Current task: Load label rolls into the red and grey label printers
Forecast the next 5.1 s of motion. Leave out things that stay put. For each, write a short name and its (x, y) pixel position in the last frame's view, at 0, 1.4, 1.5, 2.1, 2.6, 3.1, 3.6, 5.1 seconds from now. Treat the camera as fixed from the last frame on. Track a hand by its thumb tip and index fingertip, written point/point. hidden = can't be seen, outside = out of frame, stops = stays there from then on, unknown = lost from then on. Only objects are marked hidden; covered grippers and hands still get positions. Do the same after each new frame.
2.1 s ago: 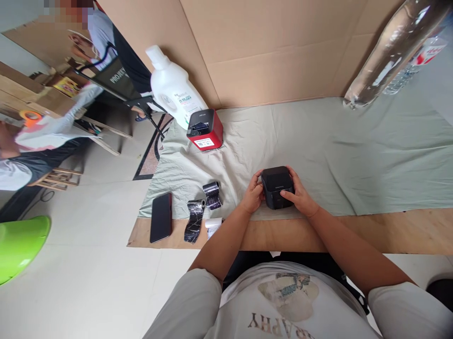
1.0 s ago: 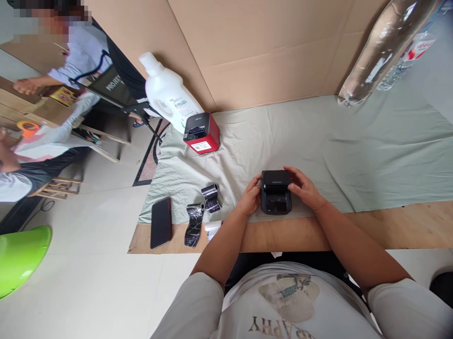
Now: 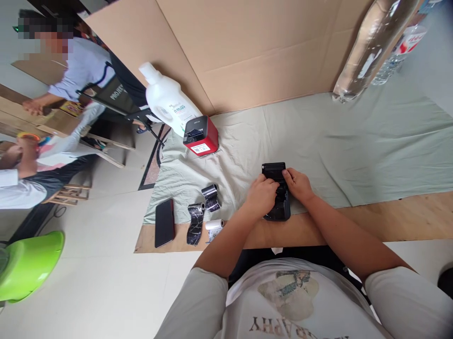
dark grey label printer: (279, 198) (275, 197) (274, 197) (275, 197) (276, 198) (278, 197) (277, 199) (258, 194)
black label roll with long tail: (195, 220) (195, 220) (195, 220) (200, 212) (278, 200) (277, 200) (277, 199) hidden
black label roll: (280, 192) (179, 223) stops
left hand: (274, 192)/(280, 192) (179, 218)/(187, 208) (181, 217)/(187, 204) (196, 225)/(206, 214) (275, 197)/(279, 188) (276, 192)/(277, 189) (265, 202)/(261, 193) (248, 188)/(241, 180)
right hand: (283, 170)/(281, 178) (283, 170)/(284, 178) (283, 170)/(284, 178) (283, 170)/(283, 178) (283, 170)/(281, 178) (283, 170)/(281, 177) (294, 167)/(281, 175) (269, 206)/(274, 182)

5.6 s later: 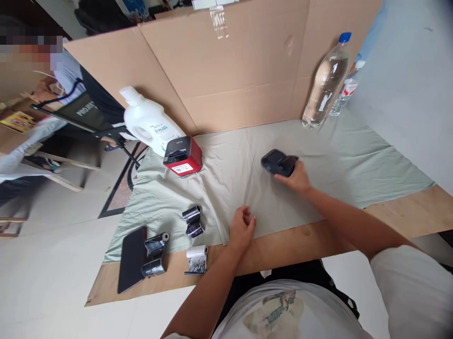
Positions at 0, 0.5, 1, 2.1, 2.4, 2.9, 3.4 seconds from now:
dark grey label printer: (278, 164) (319, 137) stops
red and black label printer: (183, 156) (183, 156) (184, 154) (259, 197) stops
left hand: (253, 215)/(248, 208) (259, 223)/(261, 219) (200, 162)/(176, 151) (271, 225)/(246, 205) (265, 227)/(249, 208) (242, 212)/(236, 188) (246, 210)/(245, 182)
right hand: (277, 176)/(289, 160) (312, 145)/(337, 139) (278, 201)/(277, 186) (277, 170)/(263, 180) (273, 171)/(264, 183) (265, 228)/(267, 218) (263, 225)/(266, 216)

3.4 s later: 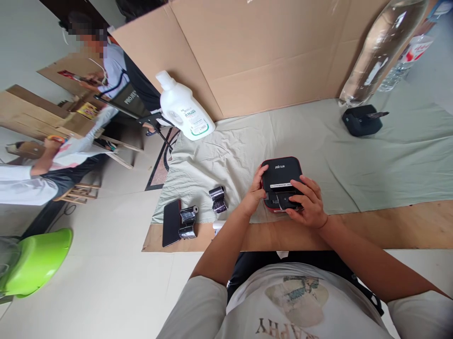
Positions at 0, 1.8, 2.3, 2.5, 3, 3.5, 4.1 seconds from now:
black label roll: (188, 221) (188, 221) (188, 221) (188, 221) (190, 218) (271, 205) (283, 185)
black label roll: hidden (228, 198) (202, 205) stops
left hand: (268, 193)/(268, 166) (229, 192)/(231, 181) (202, 200)/(202, 188) (186, 207)/(191, 197) (191, 218)/(195, 208) (266, 201)/(275, 190) (285, 181)/(285, 176)
right hand: (285, 208)/(288, 201) (312, 181)/(303, 175) (309, 181)/(303, 176) (310, 180)/(304, 176) (309, 179)/(303, 177) stops

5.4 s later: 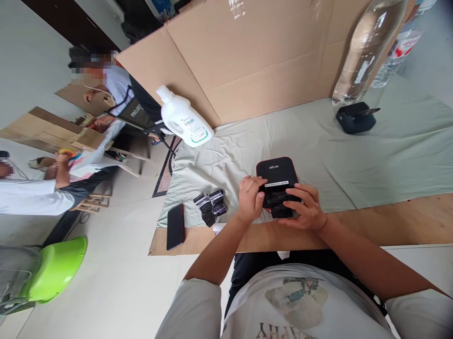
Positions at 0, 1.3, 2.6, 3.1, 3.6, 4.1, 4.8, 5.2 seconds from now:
dark grey label printer: (355, 118) (355, 118) (355, 118) (323, 133) (265, 177) (276, 185) (280, 188) (278, 189)
red and black label printer: (277, 185) (280, 185) (210, 142) stops
left hand: (262, 193)/(268, 181) (256, 187)/(258, 175) (263, 180)/(262, 175) (273, 187)/(273, 182) (266, 185)/(252, 170) (265, 183)/(262, 172) (270, 186)/(268, 173) (263, 185)/(265, 181)
right hand: (278, 219)/(284, 205) (296, 187)/(290, 178) (318, 128)/(325, 121) (321, 143)/(330, 127) (271, 187)/(272, 178) (277, 181)/(281, 162) (291, 168)/(288, 174) (284, 170)/(286, 178)

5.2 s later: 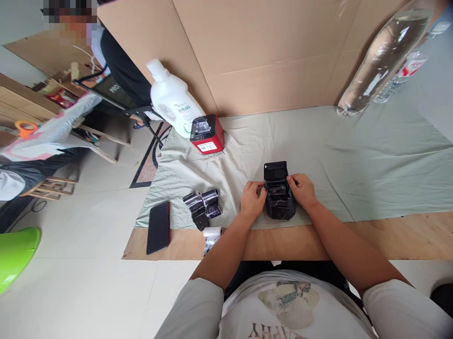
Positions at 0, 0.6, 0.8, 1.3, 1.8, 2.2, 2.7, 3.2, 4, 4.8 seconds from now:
dark grey label printer: (279, 195) (281, 198) (282, 198) (279, 196) (279, 197) (281, 196) (283, 197) (287, 201) (288, 205) (279, 203)
black label roll with long tail: (279, 197) (283, 199) (284, 198) (218, 226) stops
black label roll: (212, 202) (212, 202) (212, 202) (212, 202) (213, 192) (282, 202) (281, 197) (281, 200) hidden hidden
left hand: (263, 189)/(265, 185) (278, 191)/(280, 191) (280, 194)/(282, 187) (218, 217)/(222, 212) (212, 192)/(217, 184) (279, 201)/(281, 190) (280, 193)/(280, 187) (284, 200)/(269, 188) (283, 207)/(269, 189) (266, 194)/(258, 183)
right hand: (288, 176)/(287, 183) (288, 176)/(287, 183) (288, 177)/(287, 182) (288, 177)/(287, 183) (288, 177)/(286, 182) (287, 178)/(285, 182) (287, 176)/(285, 182) (298, 174)/(283, 174) (281, 196)/(280, 180) (280, 191)/(275, 181)

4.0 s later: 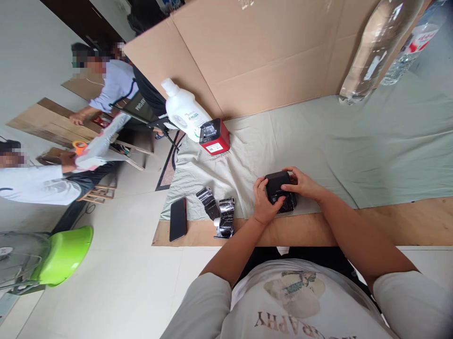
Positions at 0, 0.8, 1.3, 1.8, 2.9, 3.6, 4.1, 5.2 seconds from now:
dark grey label printer: (280, 191) (273, 190) (333, 131) (357, 118) (346, 117) (362, 118) stops
red and black label printer: (214, 137) (214, 137) (214, 137) (214, 137) (214, 137) (233, 141) (280, 169) (282, 170)
left hand: (282, 196)/(268, 180) (265, 186)/(260, 177) (277, 190)/(275, 187) (277, 193)/(281, 192) (235, 146)/(217, 138) (237, 143)/(213, 130) (300, 190)/(267, 171) (269, 177)/(267, 152)
right hand: (280, 187)/(281, 172) (279, 182)/(276, 174) (336, 118)/(334, 126) (367, 105)/(364, 111) (335, 122)/(345, 116) (282, 158)/(282, 148) (298, 146)/(279, 150) (284, 180)/(287, 153)

